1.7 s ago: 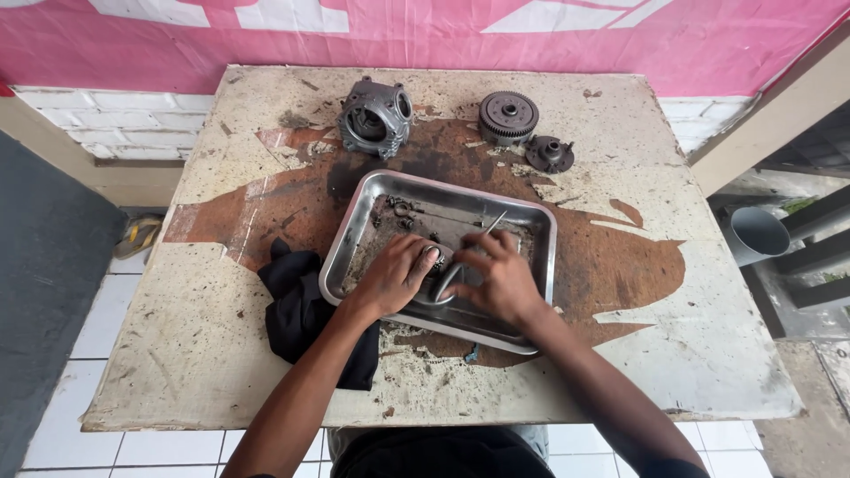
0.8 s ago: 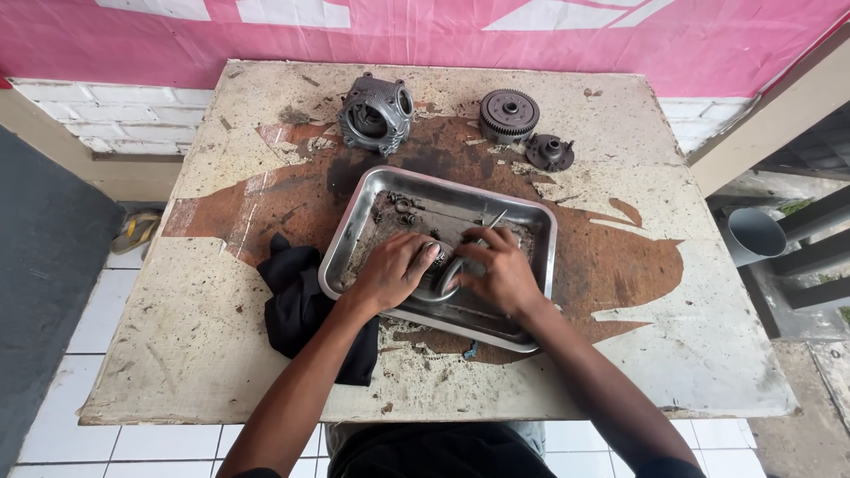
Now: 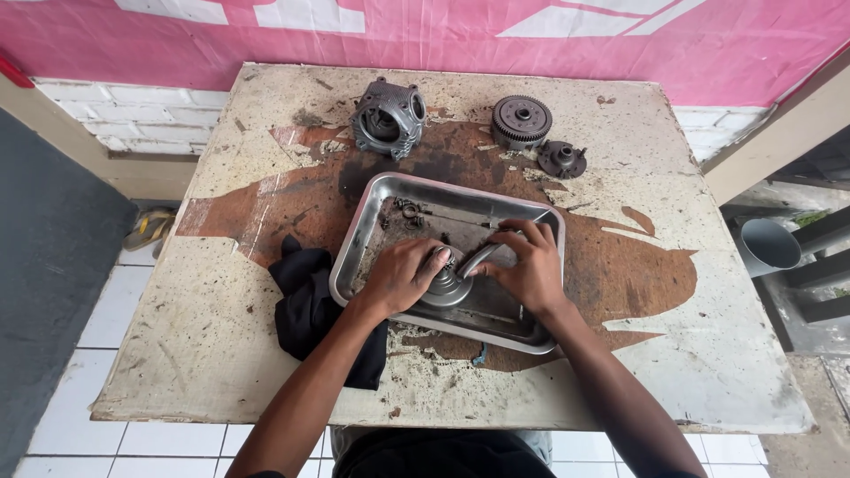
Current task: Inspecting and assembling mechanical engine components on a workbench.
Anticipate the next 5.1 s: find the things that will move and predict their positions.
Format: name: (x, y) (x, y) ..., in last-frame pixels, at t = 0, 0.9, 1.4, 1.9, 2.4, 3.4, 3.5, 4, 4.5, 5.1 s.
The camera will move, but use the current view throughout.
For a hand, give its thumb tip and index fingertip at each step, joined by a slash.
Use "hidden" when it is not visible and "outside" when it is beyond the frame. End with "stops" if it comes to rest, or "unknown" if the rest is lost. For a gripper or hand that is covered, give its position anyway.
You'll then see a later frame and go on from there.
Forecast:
curved gray-handled wire brush: (478, 258) (460, 282) (452, 294) (470, 275) (451, 292) (497, 248) (495, 248) (466, 278) (460, 284) (451, 291)
right hand: (472, 269)/(491, 240) (453, 298)/(462, 267) (453, 301)/(462, 272) (461, 292)/(471, 261) (450, 305)/(463, 272) (483, 261)/(500, 234) (481, 262)/(499, 234) (459, 292)/(468, 262) (454, 298)/(463, 266) (447, 305)/(458, 274)

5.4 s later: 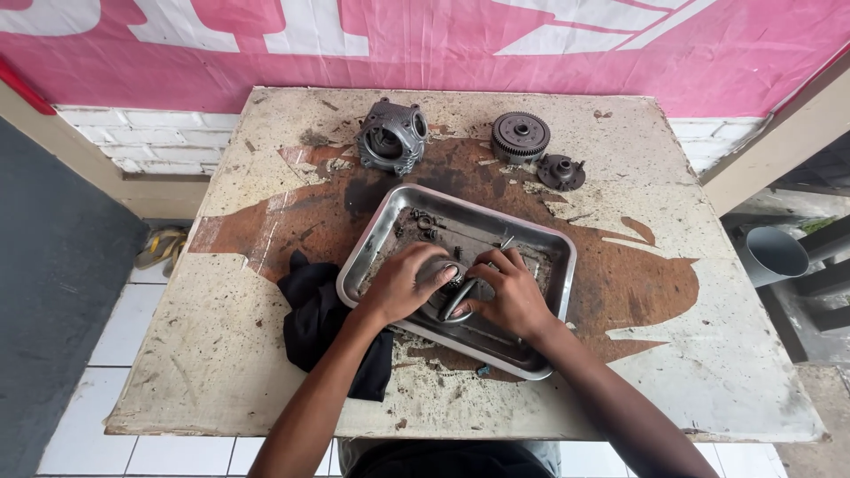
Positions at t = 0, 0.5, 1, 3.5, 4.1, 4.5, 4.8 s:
left hand: (449, 272)/(449, 259) outside (379, 434)/(381, 433) unknown

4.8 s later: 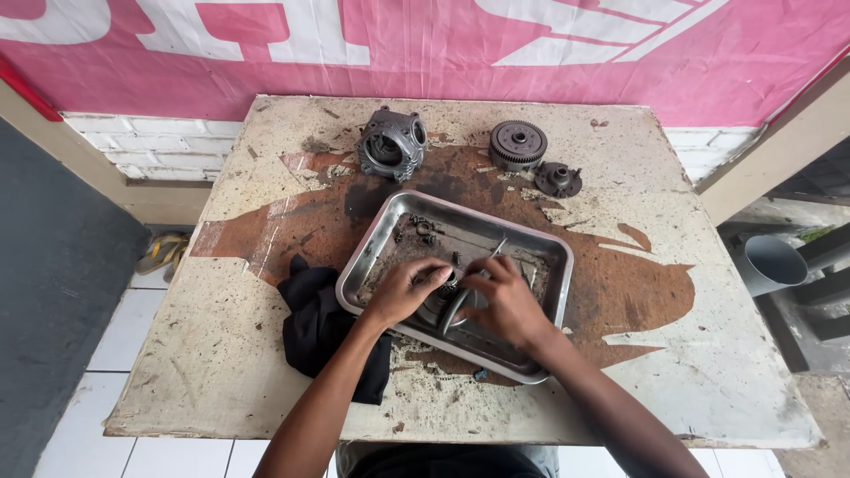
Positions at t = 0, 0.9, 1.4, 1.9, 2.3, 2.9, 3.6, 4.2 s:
left hand: (444, 270)/(451, 270) (451, 291)/(458, 268) (453, 293)/(459, 269) (453, 291)/(459, 269) (451, 288)/(458, 269) (453, 293)/(458, 270) stops

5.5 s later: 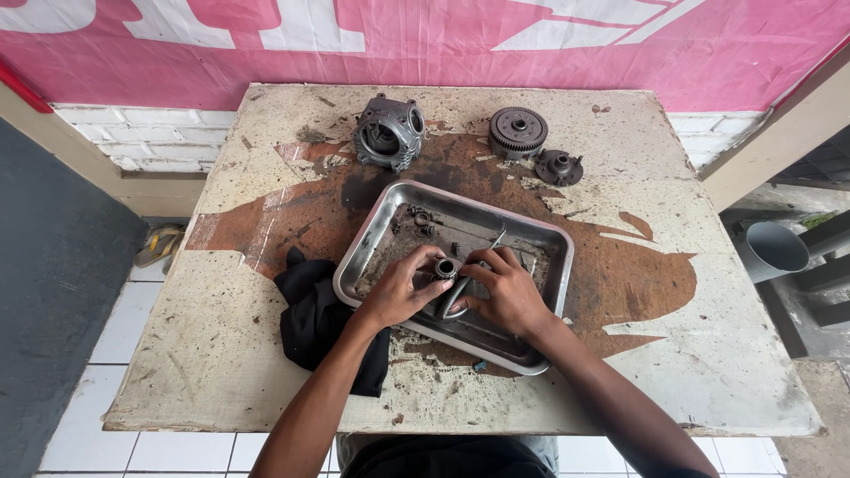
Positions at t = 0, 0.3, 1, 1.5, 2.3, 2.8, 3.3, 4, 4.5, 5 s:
curved gray-handled wire brush: (454, 293) (458, 290) (455, 300) (464, 284) (452, 295) (453, 292) (467, 279) (460, 282) (455, 289) (447, 300)

